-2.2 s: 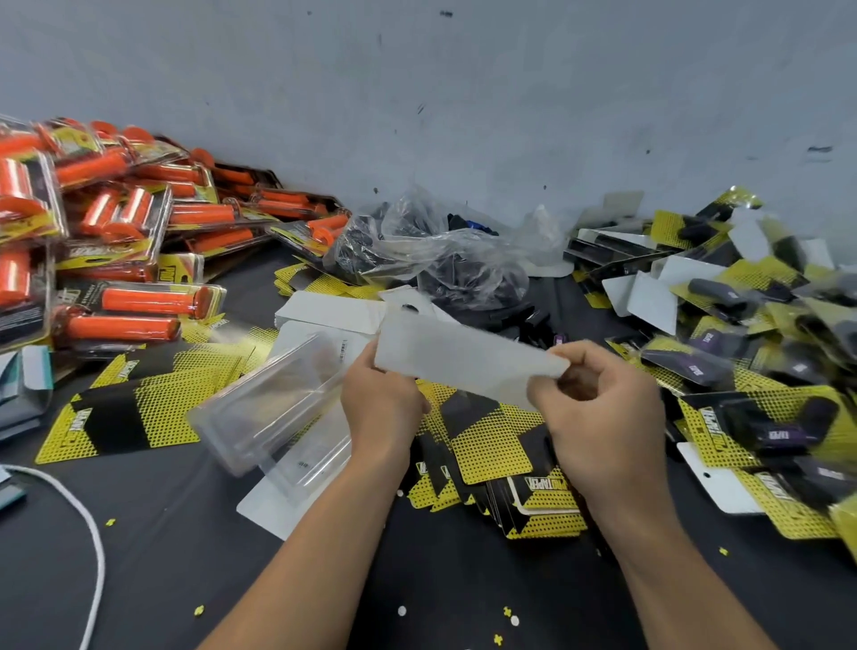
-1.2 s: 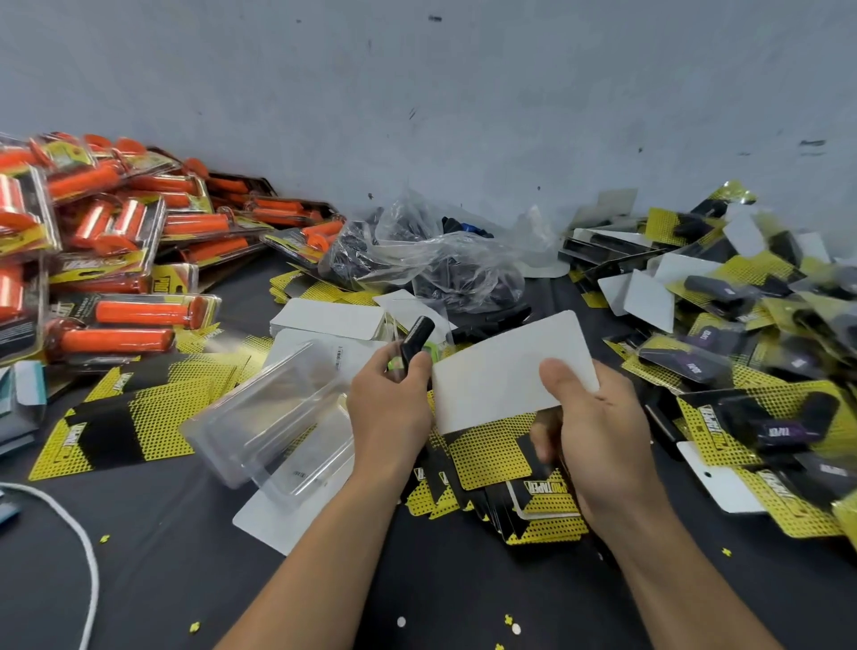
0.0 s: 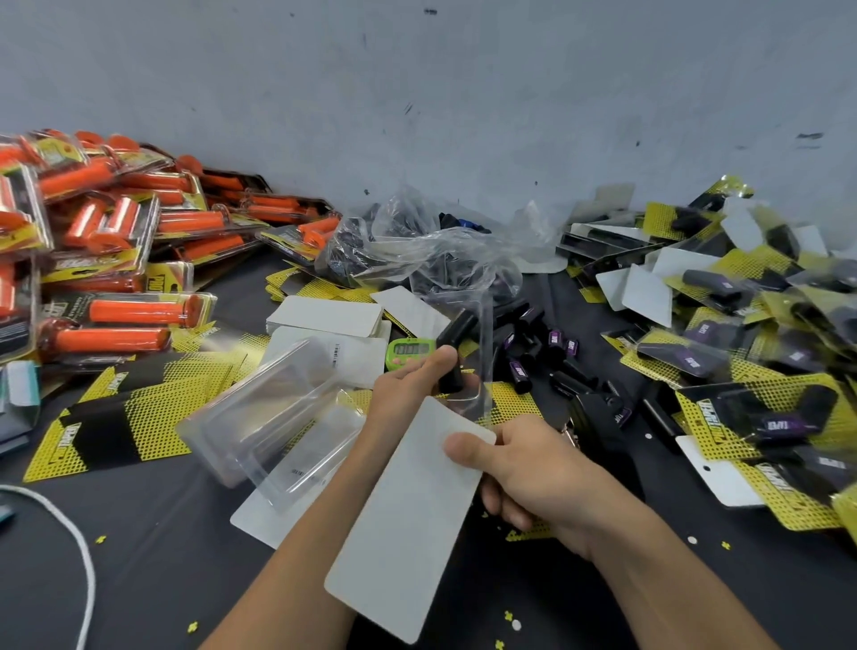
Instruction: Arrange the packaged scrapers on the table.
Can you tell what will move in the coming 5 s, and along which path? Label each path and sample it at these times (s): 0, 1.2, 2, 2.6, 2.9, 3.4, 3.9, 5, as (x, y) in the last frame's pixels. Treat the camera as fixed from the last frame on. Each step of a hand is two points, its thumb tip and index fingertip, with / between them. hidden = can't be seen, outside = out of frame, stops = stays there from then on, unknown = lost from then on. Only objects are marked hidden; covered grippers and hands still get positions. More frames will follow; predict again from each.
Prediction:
yellow and black backing card with white back: (408, 520) (498, 517) (496, 485) (501, 485) (504, 486) (496, 482) (483, 434) (479, 368)
clear plastic blister shell: (463, 351) (462, 345) (480, 343) (490, 340) (487, 342) (494, 342) (466, 328) (481, 359)
black angled cap with purple label: (454, 342) (451, 339) (475, 351) (477, 351) (483, 353) (489, 353) (460, 342) (481, 362)
left hand: (453, 351)/(470, 375) (452, 355)/(462, 370) (449, 372)/(445, 351) (460, 380)/(450, 323) (462, 391)/(454, 321) (464, 413)/(449, 303) (439, 376)/(439, 333) (441, 329)/(471, 354)
right hand: (444, 437)/(465, 485) (458, 409)/(463, 422) (508, 385)/(511, 429) (523, 384)/(513, 397) (517, 388)/(516, 421) (520, 383)/(521, 435) (490, 407)/(486, 426) (490, 413)/(504, 426)

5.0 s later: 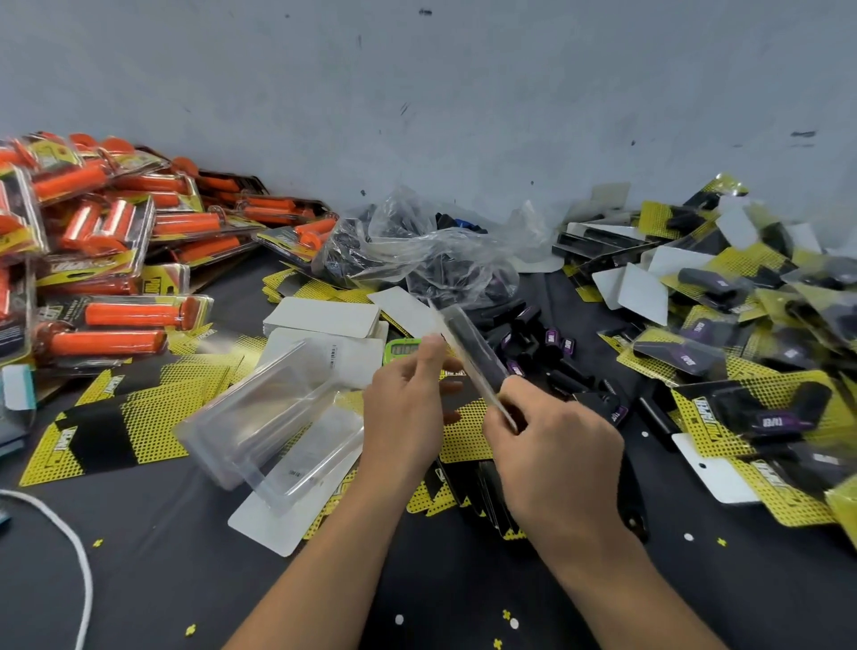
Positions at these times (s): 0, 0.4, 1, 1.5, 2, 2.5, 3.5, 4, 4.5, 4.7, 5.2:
yellow and black backing card with white back: (475, 369) (460, 371) (459, 370) (415, 350) (414, 347) (434, 340) (456, 342) (455, 343) (437, 350) (448, 353) (481, 373)
clear plastic blister shell: (478, 359) (463, 367) (459, 370) (415, 350) (413, 347) (433, 339) (455, 342) (454, 343) (437, 350) (448, 352) (477, 366)
black angled cap with purple label: (478, 362) (467, 356) (450, 354) (409, 338) (406, 338) (422, 335) (444, 338) (442, 337) (425, 339) (437, 340) (466, 353)
black stapler: (627, 482) (627, 482) (627, 482) (591, 481) (555, 460) (516, 444) (512, 462) (517, 465) (561, 470) (567, 457) (578, 454)
left hand: (438, 330)/(467, 354) (468, 379)/(457, 386) (446, 357)/(456, 353) (412, 350)/(409, 340) (408, 347)/(406, 333) (427, 348)/(427, 325) (446, 355)/(451, 331) (445, 352)/(458, 335) (430, 346)/(432, 331) (440, 349)/(443, 335) (467, 362)/(484, 353)
right hand: (487, 413)/(501, 426) (456, 446)/(471, 415) (493, 419)/(490, 397) (555, 382)/(589, 408) (506, 460)/(567, 424) (480, 431)/(490, 405) (478, 422)/(477, 402) (480, 420)/(478, 405) (508, 421)/(506, 416) (543, 385)/(534, 377) (482, 409)/(515, 442)

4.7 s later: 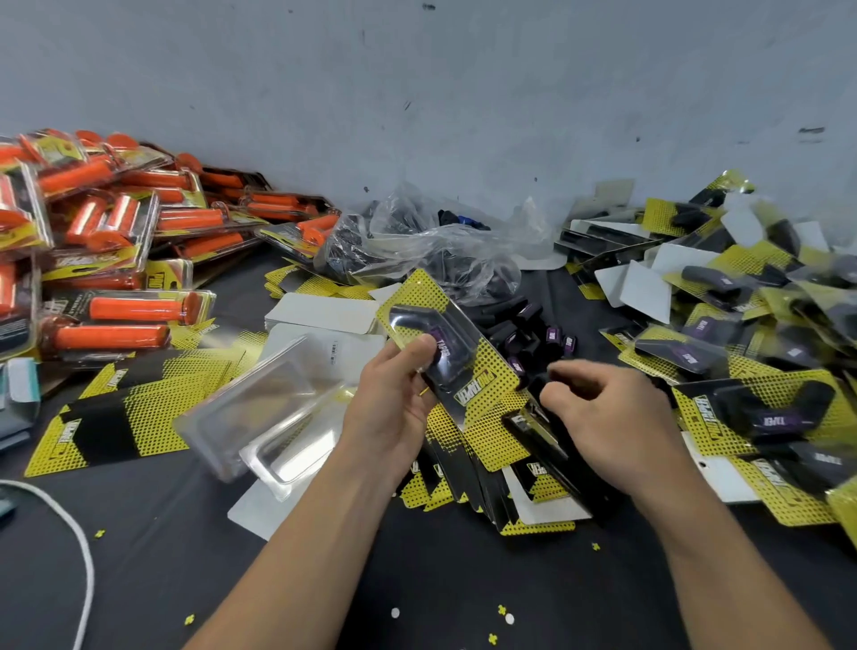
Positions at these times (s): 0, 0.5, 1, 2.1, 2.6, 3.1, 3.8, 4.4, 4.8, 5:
yellow and black backing card with white back: (447, 348) (479, 369) (721, 328) stops
clear plastic blister shell: (447, 348) (476, 362) (718, 321) stops
black angled cap with purple label: (437, 336) (465, 349) (714, 319) stops
black stapler: (562, 453) (572, 449) (587, 443) stops
clear plastic blister shell: (297, 442) (297, 442) (297, 442) (333, 418) (403, 411) (466, 338) (430, 370) (430, 378) (454, 364) (454, 386)
black angled cap with purple label: hidden hidden hidden hidden hidden hidden hidden (512, 315) (502, 386) (474, 386)
left hand: (439, 345)/(442, 330) (465, 358)/(482, 348) (427, 326)/(450, 338) (335, 381)/(338, 370) (407, 354)/(411, 333) (394, 313)/(426, 295) (404, 318)/(452, 341) (395, 318)/(444, 343) (454, 334)/(488, 360) (473, 354)/(488, 374)
right hand: (542, 381)/(533, 373) (480, 405)/(513, 438) (553, 334)/(531, 362) (467, 427)/(457, 413) (450, 389)/(475, 346) (533, 379)/(533, 368) (531, 346)/(520, 331) (509, 306)/(502, 313) (505, 358)/(490, 338) (472, 380)/(463, 343)

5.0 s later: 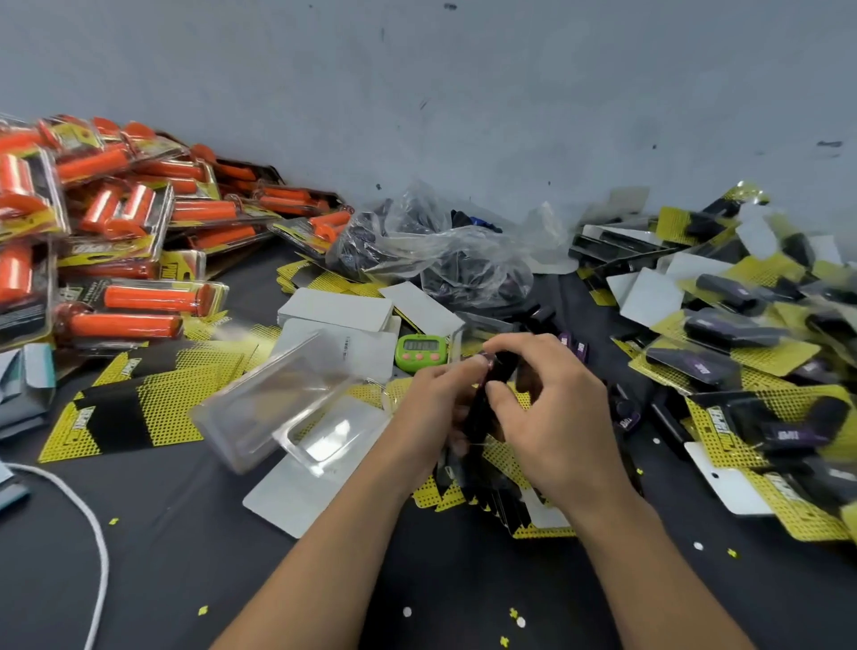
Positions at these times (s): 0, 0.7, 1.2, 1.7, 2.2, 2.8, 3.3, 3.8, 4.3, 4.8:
yellow and black backing card with white back: hidden hidden (506, 435) (509, 405) (487, 395) (511, 347) (587, 373) (498, 448) (490, 471) (513, 457)
clear plastic blister shell: (471, 389) (471, 370) (453, 374) (395, 338) (398, 334) (394, 341) (412, 350) (424, 348) (445, 350) (482, 331)
black angled cap with purple label: (490, 389) (465, 377) (439, 350) (375, 334) (379, 333) (372, 336) (385, 337) (403, 335) (423, 343) (468, 342)
left hand: (490, 357)/(504, 378) (461, 345)/(497, 362) (444, 350)/(455, 341) (373, 330)/(385, 323) (376, 333)/(388, 317) (369, 334)/(371, 320) (384, 338)/(386, 314) (407, 335)/(411, 315) (426, 339)/(441, 324) (452, 364)/(444, 340)
right hand: (488, 383)/(481, 345) (480, 411)/(448, 374) (536, 393)/(505, 399) (489, 417)/(480, 422) (516, 391)/(516, 422) (564, 367)/(553, 345) (626, 323)/(643, 322) (492, 389)/(485, 383) (483, 408)/(470, 406) (524, 397)/(519, 419)

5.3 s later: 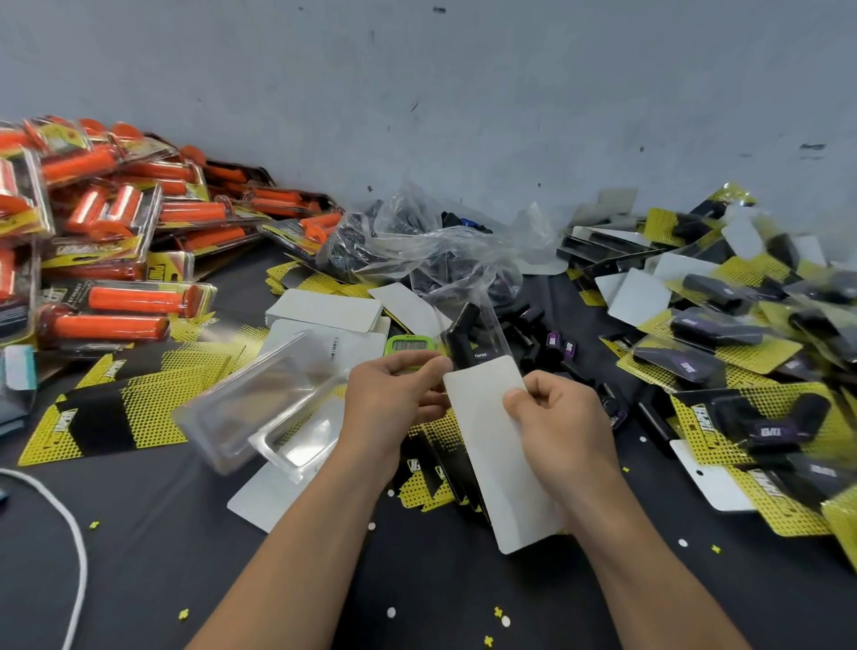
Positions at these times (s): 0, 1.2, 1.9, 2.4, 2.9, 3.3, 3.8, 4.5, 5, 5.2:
black stapler: (591, 449) (591, 449) (591, 449) (591, 449) (591, 449) (591, 449) (551, 443) (514, 439) (485, 414) (483, 418)
yellow and black backing card with white back: (503, 453) (503, 447) (466, 388) (444, 399) (475, 390) (448, 374) (451, 364) (421, 344) (428, 330) (426, 333)
clear plastic blister shell: (473, 326) (478, 323) (470, 398) (444, 408) (477, 376) (448, 370) (451, 364) (421, 344) (428, 330) (426, 333)
black angled cap with purple label: (461, 336) (476, 335) hidden hidden hidden (439, 354) (446, 348) (418, 338) (415, 327) (415, 330)
left hand: (448, 361)/(440, 359) (465, 393)/(460, 353) (431, 344)/(430, 333) (395, 331)/(405, 341) (434, 338)/(452, 364) (434, 364)/(443, 367) (443, 370)/(417, 346) (425, 359)/(405, 329) (419, 356)/(418, 317) (422, 357)/(420, 317)
right hand: (513, 391)/(516, 419) (519, 381)/(518, 418) (472, 396)/(470, 433) (460, 426)/(450, 429) (485, 389)/(490, 413) (473, 435)/(454, 399) (519, 383)/(508, 365) (475, 434)/(538, 402) (469, 440)/(478, 397) (474, 446)/(474, 396)

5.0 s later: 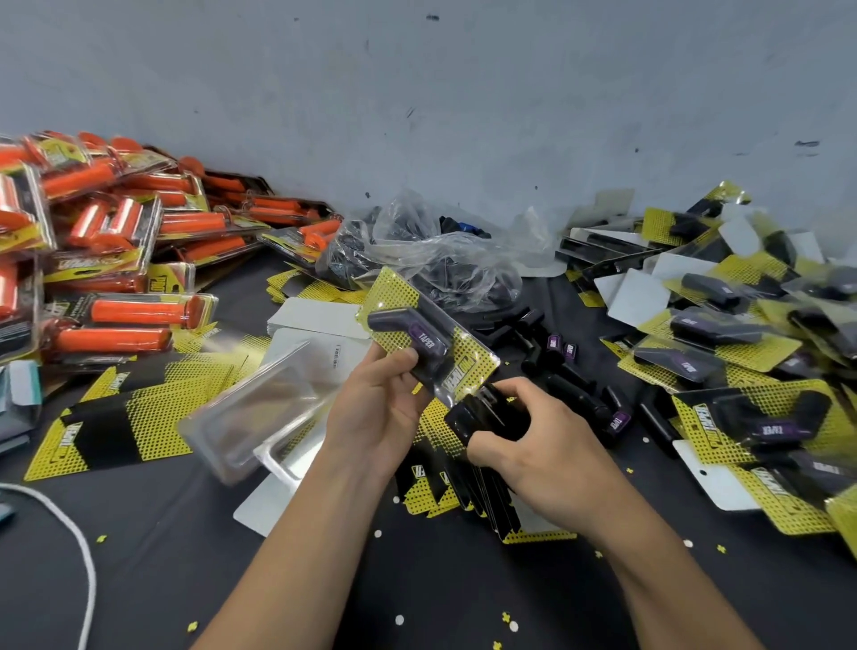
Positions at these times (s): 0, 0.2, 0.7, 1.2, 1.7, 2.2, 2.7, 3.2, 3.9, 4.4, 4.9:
black stapler: (489, 422) (488, 426) (496, 429) (508, 440) (507, 440) (509, 453) (547, 448) hidden hidden hidden hidden
yellow and black backing card with white back: (430, 336) (428, 339) (430, 341) (450, 344) (449, 341) (453, 345) (420, 356) (481, 353) (486, 360) (483, 408) (494, 416)
clear plastic blister shell: (430, 336) (428, 339) (430, 341) (450, 344) (449, 341) (453, 345) (420, 356) (481, 353) (486, 360) (483, 408) (494, 416)
black angled cap with purple label: (416, 334) (417, 337) (420, 336) (441, 344) (441, 341) (446, 345) (415, 344) (474, 340) (478, 357) (473, 412) (484, 426)
left hand: (421, 362)/(420, 323) (424, 363)/(421, 324) (424, 365)/(424, 323) (444, 374)/(446, 332) (446, 372)/(446, 331) (450, 374)/(451, 334) (410, 359)/(410, 341) (457, 349)/(476, 347) (405, 341)/(427, 344) (428, 351)/(440, 346) (464, 384)/(467, 360)
right hand: (473, 445)/(481, 402) (478, 451)/(477, 401) (487, 461)/(475, 401) (491, 451)/(477, 405) (488, 440)/(482, 409) (486, 436)/(484, 415) (511, 417)/(503, 417) (494, 402)/(483, 404) (529, 377)/(529, 384) (531, 399)/(521, 361) (544, 402)/(531, 397)

